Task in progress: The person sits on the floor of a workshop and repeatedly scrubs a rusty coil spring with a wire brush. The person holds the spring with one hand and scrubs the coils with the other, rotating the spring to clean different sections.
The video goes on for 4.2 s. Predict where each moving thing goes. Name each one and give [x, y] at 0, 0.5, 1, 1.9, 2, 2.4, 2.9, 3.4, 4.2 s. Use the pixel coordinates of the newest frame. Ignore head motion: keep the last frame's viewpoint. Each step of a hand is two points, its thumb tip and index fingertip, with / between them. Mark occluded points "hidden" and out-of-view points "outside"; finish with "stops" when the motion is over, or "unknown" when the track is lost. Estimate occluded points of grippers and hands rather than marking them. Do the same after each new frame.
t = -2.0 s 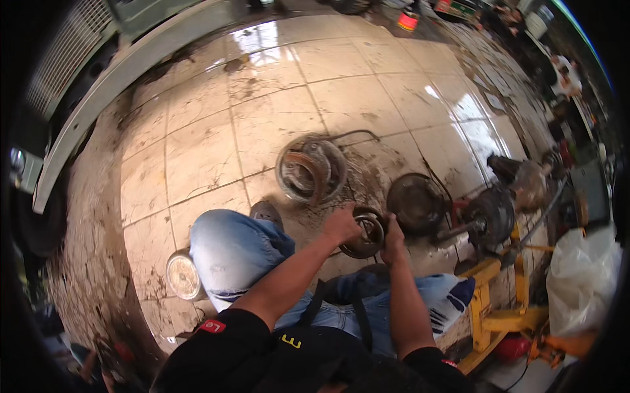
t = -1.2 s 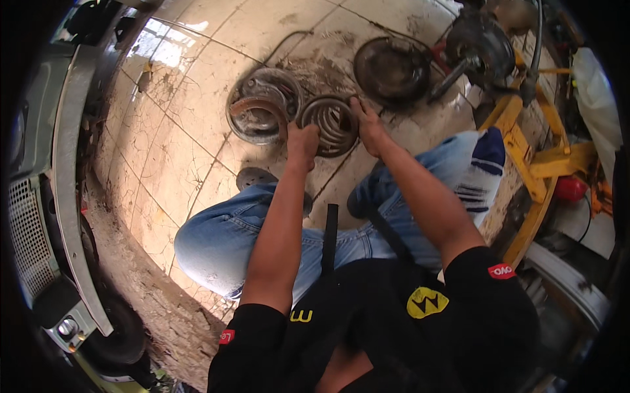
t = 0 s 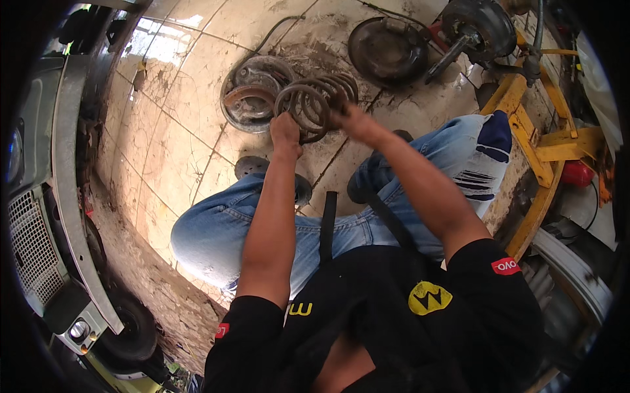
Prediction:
rusty coil spring: [315, 106] [322, 117] [325, 126] [320, 97] [319, 96] [315, 107] [317, 112] [315, 114] [312, 105]
brown piece of sandpaper: [334, 116] [339, 96] [331, 106] [343, 90] [344, 90] [338, 94] [330, 115] [341, 95] [346, 98]
left hand: [284, 112]/[294, 115] [293, 112]/[292, 100] [304, 112]/[300, 88] [293, 100]/[298, 104] [291, 98]/[295, 100] [289, 93]/[284, 88] [284, 92]/[279, 89] [284, 95]/[279, 91] [284, 90]/[280, 86]
right hand: [328, 113]/[332, 103] [329, 110]/[328, 106] [334, 87]/[319, 106] [343, 86]/[335, 90] [342, 88]/[334, 90] [337, 90]/[328, 103] [330, 96]/[321, 105] [342, 92]/[341, 99] [332, 89]/[329, 95]

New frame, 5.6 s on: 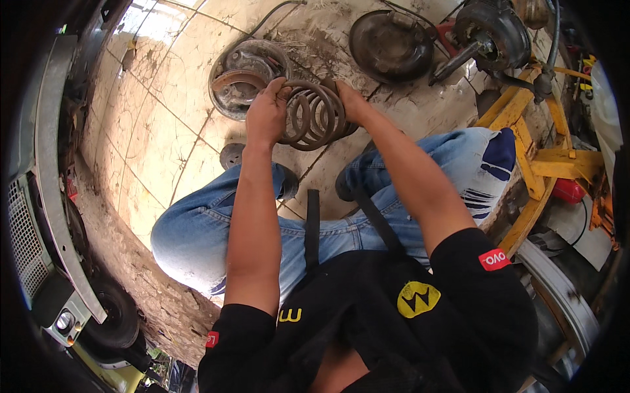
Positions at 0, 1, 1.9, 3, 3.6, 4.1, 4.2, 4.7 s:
rusty coil spring: [312, 115] [311, 109] [304, 86] [308, 103] [321, 89] [317, 61] [318, 76] [314, 99]
brown piece of sandpaper: [330, 87] [332, 80] [337, 79] [368, 72] [375, 33] [320, 41] [323, 59] [310, 98]
left hand: [287, 85]/[282, 77] [283, 86]/[282, 83] [274, 97]/[257, 87] [269, 131]/[274, 131] [287, 126]/[297, 128] [272, 96]/[275, 90] [269, 92]/[275, 88] [293, 92]/[298, 92]
right hand: [328, 85]/[326, 89] [324, 91]/[330, 84] [330, 84]/[343, 74] [359, 79]/[373, 73] [363, 40]/[373, 36] [319, 60]/[325, 45] [321, 73]/[326, 58] [313, 113]/[314, 96]

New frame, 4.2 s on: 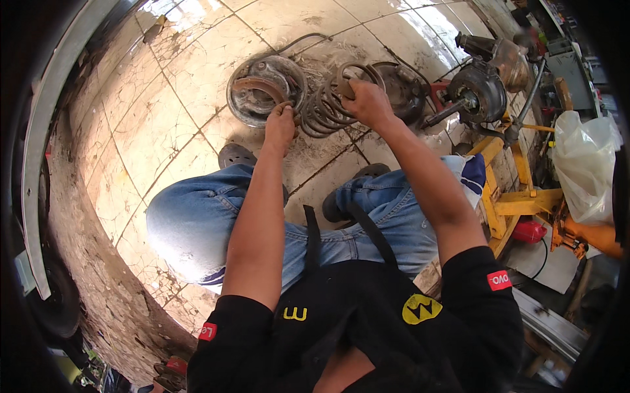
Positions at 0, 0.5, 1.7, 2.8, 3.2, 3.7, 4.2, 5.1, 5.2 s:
rusty coil spring: [338, 101] [327, 121] [323, 123] [344, 122] [341, 126] [345, 120] [342, 125] [347, 124] [342, 120]
brown piece of sandpaper: [345, 88] [329, 116] [306, 97] [348, 90] [327, 89] [349, 90] [330, 93] [358, 96] [353, 95]
left hand: [289, 105]/[291, 105] [308, 111]/[308, 114] [297, 107]/[304, 111] [321, 106]/[325, 105] [320, 102]/[325, 105] [323, 101]/[331, 104] [325, 102]/[332, 107] [327, 94]/[338, 102] [322, 89]/[336, 95]
right hand: [342, 99]/[347, 89] [328, 129]/[332, 116] [304, 108]/[303, 94] [341, 94]/[346, 89] [334, 91]/[333, 83] [350, 87]/[355, 77] [338, 96]/[335, 84] [362, 94]/[363, 102] [360, 92]/[360, 101]

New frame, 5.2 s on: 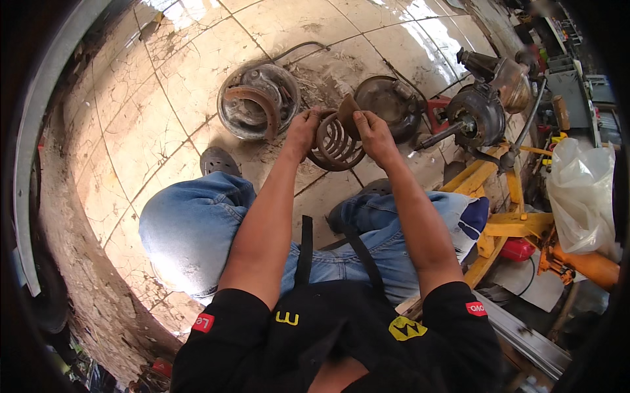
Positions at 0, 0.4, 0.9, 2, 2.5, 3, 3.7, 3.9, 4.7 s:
rusty coil spring: [336, 140] [329, 138] [330, 135] [330, 128] [327, 128] [330, 128] [329, 130] [324, 128] [330, 135]
brown piece of sandpaper: [348, 114] [335, 117] [343, 113] [351, 123] [337, 99] [325, 103] hidden hidden [355, 119]
left hand: [318, 106]/[332, 113] [302, 108]/[317, 112] [303, 106]/[317, 114] [302, 99]/[312, 111] [304, 100]/[317, 104] [307, 101]/[323, 103] [308, 104]/[325, 104] [308, 105]/[320, 101] [303, 105]/[312, 113]
right hand: [356, 112]/[355, 121] [340, 123]/[339, 105] [347, 119]/[351, 112] [363, 107]/[354, 112] [337, 111]/[342, 92] [330, 114]/[333, 93] [332, 118]/[339, 93] [330, 115]/[335, 98] [346, 102]/[332, 119]

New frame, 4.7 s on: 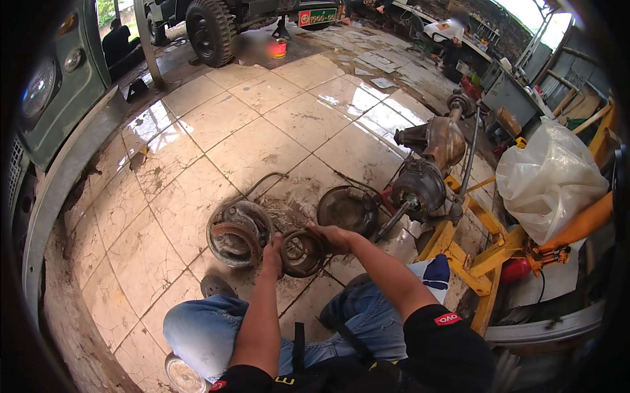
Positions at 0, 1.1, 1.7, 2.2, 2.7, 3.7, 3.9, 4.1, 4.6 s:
rusty coil spring: [302, 253] [295, 248] [298, 241] [308, 242] [304, 244] [299, 234] [297, 240] [298, 245] [302, 243]
brown piece of sandpaper: [317, 235] [304, 235] [315, 229] [323, 223] [322, 236] hidden hidden hidden hidden
right hand: [306, 224]/[300, 239] [299, 233]/[305, 231] [313, 230]/[316, 230] [312, 227]/[317, 223] [313, 234]/[313, 234] [317, 219]/[314, 224] [313, 218]/[307, 225] [314, 221]/[306, 229] [318, 218]/[313, 222]

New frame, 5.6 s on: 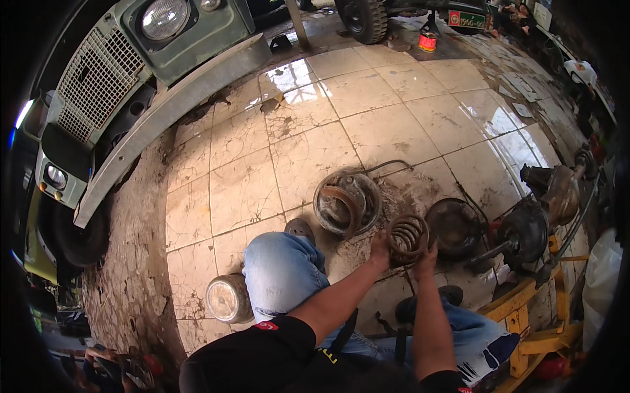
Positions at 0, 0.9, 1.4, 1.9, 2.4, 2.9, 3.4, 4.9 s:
rusty coil spring: [407, 240] [400, 231] [403, 235] [396, 231] [404, 241] [411, 238] [415, 237] [405, 251]
left hand: [383, 230]/[390, 231] [392, 224]/[382, 208] [409, 221]/[401, 204] [404, 222]/[390, 195] [398, 220]/[395, 216] [408, 223]/[392, 206] [408, 223]/[401, 214] [408, 244]/[394, 248]
right hand: [427, 236]/[427, 230] [417, 234]/[419, 235] [417, 228]/[414, 227] [409, 226]/[410, 224] [419, 238]/[417, 233] [419, 240]/[421, 235] [421, 239]/[419, 238] [414, 242]/[411, 244]

